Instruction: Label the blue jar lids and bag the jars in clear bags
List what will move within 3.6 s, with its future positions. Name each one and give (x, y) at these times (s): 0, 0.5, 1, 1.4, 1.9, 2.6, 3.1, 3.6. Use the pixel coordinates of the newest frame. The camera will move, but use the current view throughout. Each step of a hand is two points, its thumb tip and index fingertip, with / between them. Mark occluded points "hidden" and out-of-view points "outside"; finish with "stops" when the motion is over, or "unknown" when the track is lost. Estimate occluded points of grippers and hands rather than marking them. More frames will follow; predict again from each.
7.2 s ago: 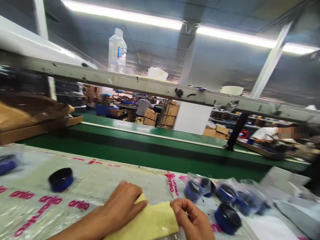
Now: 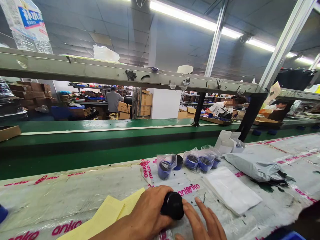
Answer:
blue jar with black lid: (173, 205) (177, 189) (184, 188) stops
small clear plastic bag: hidden hidden hidden hidden (217, 186) (205, 189) (201, 187) (198, 188)
left hand: (172, 220)/(175, 200) (177, 203)/(178, 186) (179, 201)/(178, 176) (159, 210)/(165, 201) (173, 218)/(177, 205) (214, 207)/(205, 187) (193, 184)/(198, 189) (201, 185)/(190, 188)

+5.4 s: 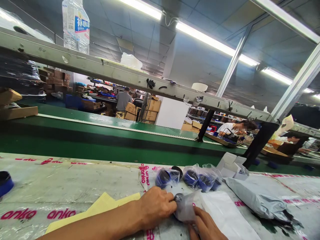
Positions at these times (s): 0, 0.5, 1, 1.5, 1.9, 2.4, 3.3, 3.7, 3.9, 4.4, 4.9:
blue jar with black lid: (180, 207) (183, 208) (182, 202) (185, 202) (183, 205) (182, 200) (182, 203) (177, 203) (174, 202) (172, 202) (167, 206)
small clear plastic bag: (187, 206) (185, 207) (183, 196) (185, 197) (183, 201) (182, 198) (183, 199) (177, 199) (174, 197) (172, 199) (168, 203)
bagged blue jar: (163, 178) (163, 178) (163, 178) (163, 178) (163, 178) (163, 178) (163, 178) (162, 177) (165, 179) (162, 181) (161, 184)
left hand: (171, 208)/(169, 209) (169, 211)/(171, 210) (169, 203)/(171, 202) (173, 195)/(177, 196) (171, 197)/(175, 197) (179, 200)/(173, 194) (173, 196)/(170, 208) (162, 184)/(161, 168) (168, 181)/(168, 178) (166, 176)/(166, 177) (161, 198)/(168, 180)

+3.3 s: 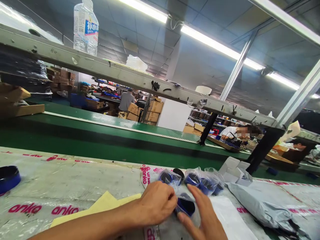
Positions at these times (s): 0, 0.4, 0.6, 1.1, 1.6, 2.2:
blue jar with black lid: (185, 206) (179, 206) (176, 205) (174, 206) (170, 209) (170, 212)
small clear plastic bag: (185, 203) (179, 202) (176, 200) (174, 202) (170, 206) (169, 209)
bagged blue jar: (166, 178) (164, 179) (167, 181) (165, 183) (163, 186) (161, 190)
left hand: (175, 199)/(171, 211) (164, 186)/(163, 170) (170, 184)/(170, 181) (168, 179)/(168, 179) (163, 200)/(169, 182) (160, 205)/(165, 182)
right hand: (185, 211)/(190, 188) (180, 194)/(180, 198) (176, 190)/(177, 189) (170, 183)/(172, 189) (169, 186)/(171, 192) (165, 184)/(168, 191)

